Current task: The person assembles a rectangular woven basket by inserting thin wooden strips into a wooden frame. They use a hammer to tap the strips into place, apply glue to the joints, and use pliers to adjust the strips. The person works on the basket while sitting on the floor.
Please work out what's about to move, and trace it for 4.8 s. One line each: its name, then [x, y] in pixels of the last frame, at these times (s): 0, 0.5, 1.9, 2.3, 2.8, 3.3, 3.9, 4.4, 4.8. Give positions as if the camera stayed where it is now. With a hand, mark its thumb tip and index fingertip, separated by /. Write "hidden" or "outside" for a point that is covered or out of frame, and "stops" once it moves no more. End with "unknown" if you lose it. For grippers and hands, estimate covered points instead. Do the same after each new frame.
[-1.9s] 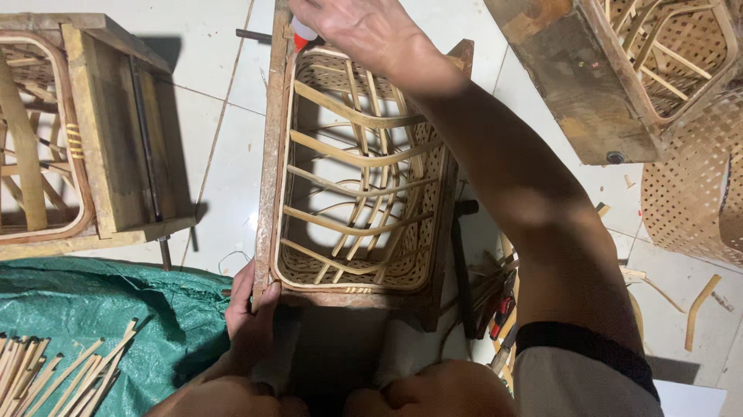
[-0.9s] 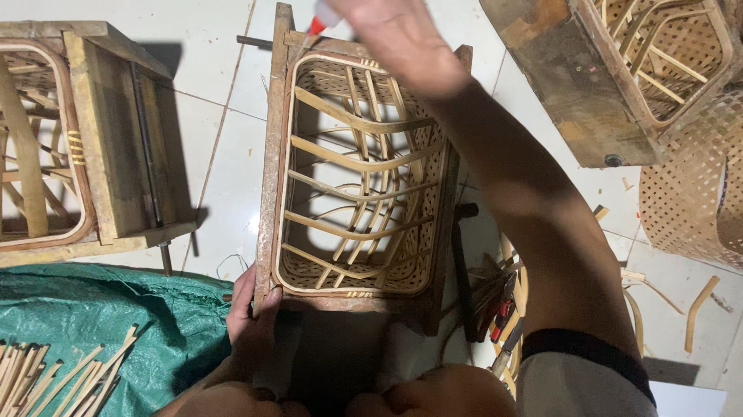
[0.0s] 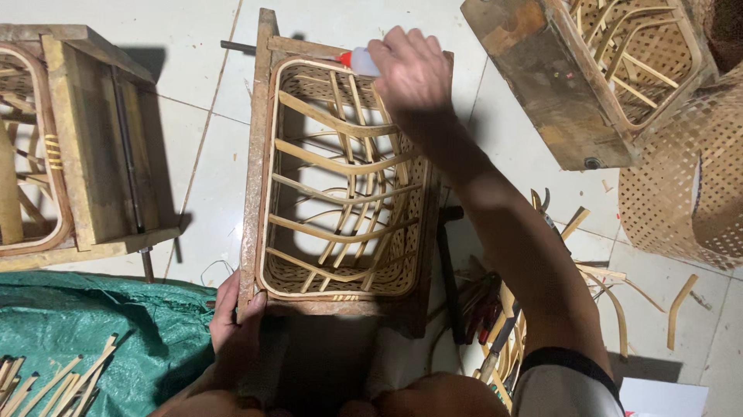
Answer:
small glue bottle with red cap: [361, 61] [393, 73] [451, 86] [467, 139] [445, 165] [447, 156] [440, 205] [440, 222] [436, 233]
wooden frame with woven basket and thin ribs: [344, 182] [344, 181] [337, 183] [335, 183] [325, 181] [337, 183] stops
right hand: [388, 70]/[376, 45] [419, 86]/[409, 59] [475, 89]/[467, 69] [463, 147]/[461, 150] [451, 166]/[436, 178] [453, 155]/[440, 167] [447, 207]/[433, 217] [446, 223]/[434, 233] [441, 237]/[429, 243]

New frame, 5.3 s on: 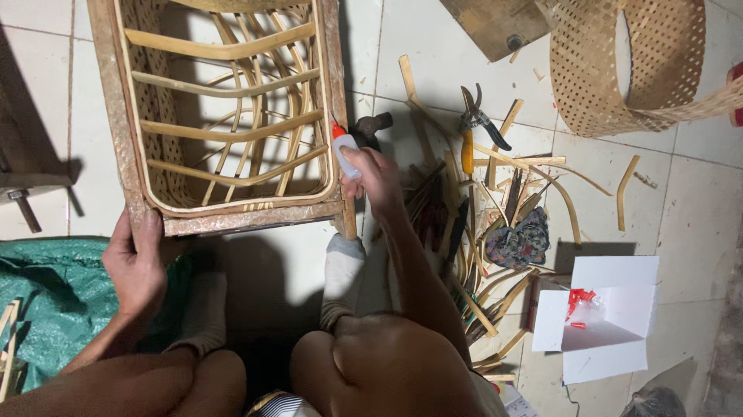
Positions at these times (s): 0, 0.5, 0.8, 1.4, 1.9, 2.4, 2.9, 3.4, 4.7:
small glue bottle with red cap: [346, 153] [351, 183] [349, 185] [361, 222] [370, 193] [368, 190] [355, 196] [330, 209] [255, 214]
wooden frame with woven basket and thin ribs: [223, 85] [223, 91] [223, 93] [223, 103] [230, 110] [233, 111] [225, 88] [232, 90] [222, 89]
left hand: [151, 217]/[146, 196] [152, 222]/[146, 200] [151, 223]/[145, 200] [152, 225]/[142, 202] [188, 240]/[131, 194] [188, 239]/[135, 197] [178, 238]/[126, 197] [174, 226]/[137, 192] [161, 221]/[136, 190]
right hand: [349, 151]/[346, 168] [354, 183]/[351, 194] [351, 188]/[351, 200] [363, 228]/[361, 229] [381, 209]/[373, 178] [384, 201]/[371, 176] [371, 212]/[361, 184] [350, 227]/[336, 196] [275, 226]/[254, 197]

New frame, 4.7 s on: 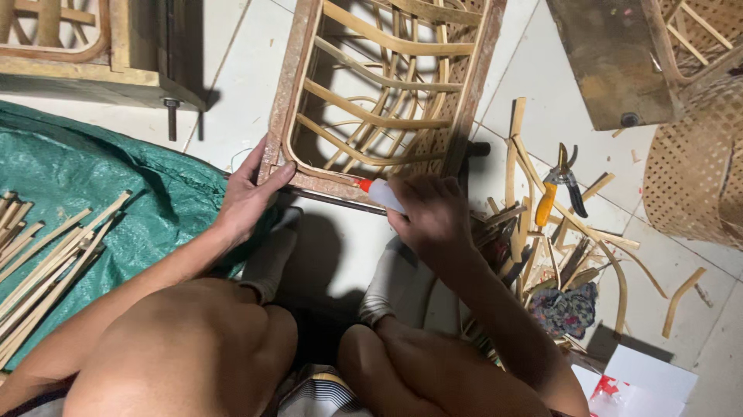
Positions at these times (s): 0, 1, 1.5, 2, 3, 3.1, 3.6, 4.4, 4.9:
small glue bottle with red cap: [383, 195] [335, 83] [327, 62] [332, 22] outside outside outside [540, 140] [512, 115]
wooden frame with woven basket and thin ribs: [383, 75] [387, 72] [393, 60] [395, 46] [400, 48] [400, 50] [400, 43] [406, 56] [406, 56]
left hand: [290, 171]/[273, 135] [279, 156]/[277, 141] [281, 154]/[278, 140] [279, 155]/[275, 141] [275, 161]/[273, 143] [274, 162]/[272, 145] [273, 162]/[271, 146] [128, 136]/[133, 135] [60, 124]/[38, 119]
right hand: [392, 210]/[393, 181] [356, 71]/[339, 56] [339, 49]/[323, 24] [355, 3]/outside outside outside outside [535, 137]/[549, 135] [506, 113]/[518, 112]

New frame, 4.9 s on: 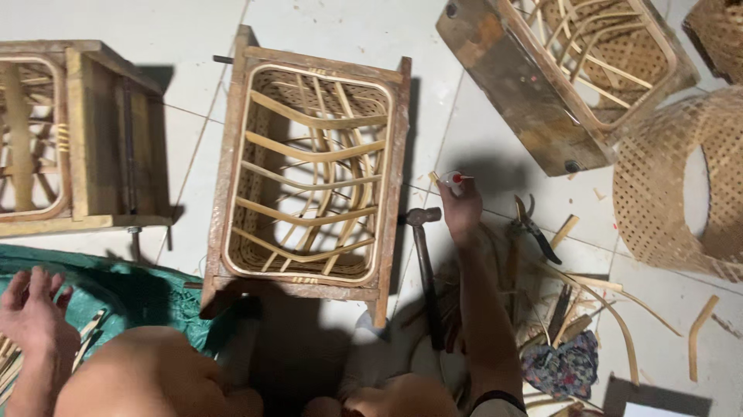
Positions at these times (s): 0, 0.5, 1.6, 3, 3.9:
small glue bottle with red cap: [454, 182] [477, 172] stops
wooden frame with woven basket and thin ribs: [311, 176] [311, 176] [300, 178] [222, 134] [182, 144]
wooden frame with woven basket and wide ribs: [46, 139] outside outside [95, 62] [95, 62]
left hand: [43, 271]/[28, 269] outside outside/[7, 62] [104, 174]/[71, 183] [87, 214]/[85, 199]
right hand: [442, 184]/[454, 181] [463, 167]/[476, 167] [379, 300]/[423, 267] [270, 267]/[261, 248] [323, 222]/[319, 187]

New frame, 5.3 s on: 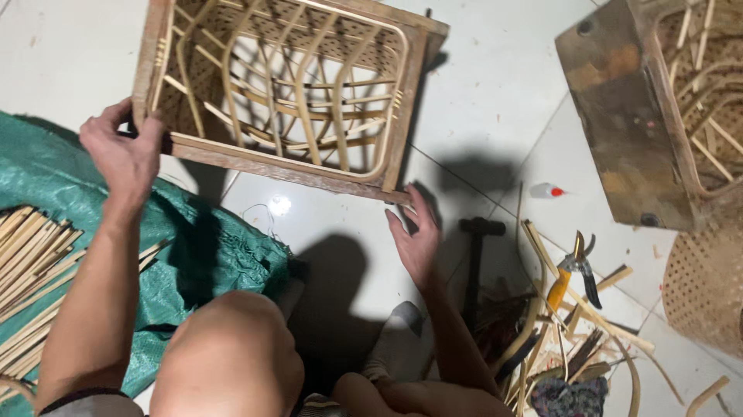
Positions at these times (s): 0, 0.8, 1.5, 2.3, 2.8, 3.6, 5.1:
wooden frame with woven basket and thin ribs: [284, 87] [279, 89] [262, 78] [271, 112] [247, 135] [241, 132] [266, 136]
hammer with black handle: [475, 266] [475, 266] [475, 266] [476, 265] [486, 234] [426, 173] [445, 285]
left hand: [149, 125]/[132, 108] [131, 128]/[124, 113] [310, 193]/[304, 165] [319, 239]/[324, 218] [286, 244]/[314, 234] [309, 241]/[318, 240] [280, 250]/[285, 233]
right hand: [387, 212]/[407, 183] [392, 218]/[408, 190] [388, 225]/[407, 198] [467, 259]/[480, 255] [469, 242]/[473, 238] [359, 186]/[379, 186] [430, 277]/[438, 284]

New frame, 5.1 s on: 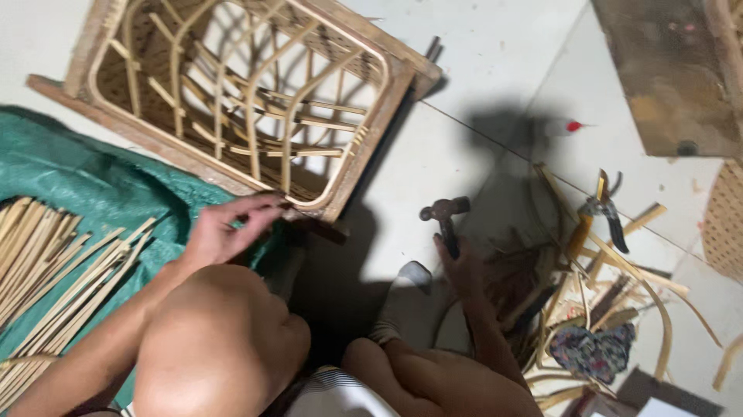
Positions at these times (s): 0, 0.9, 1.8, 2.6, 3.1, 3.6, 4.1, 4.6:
wooden frame with woven basket and thin ribs: [238, 93] [236, 99] [288, 133] [244, 106] [185, 82] [175, 74] [174, 74] [166, 74]
hammer with black handle: [454, 249] [447, 256] [435, 263] stops
red-handled pliers: [517, 290] [517, 290] [522, 305] [528, 306] [236, 177] [110, 128] [103, 130] [137, 139]
left hand: [268, 217]/[272, 198] [219, 173]/[214, 195] [223, 194]/[221, 206] [201, 192]/[210, 206] [156, 183]/[148, 198] [143, 154]/[128, 177] [150, 148]/[134, 173] [166, 155]/[148, 178]
right hand: [437, 241]/[446, 248] [416, 218]/[421, 212] [509, 300]/[516, 300] [508, 318]/[516, 316] [338, 218]/[310, 191] [243, 146]/[254, 147] [231, 137]/[241, 137] [280, 170]/[277, 172]

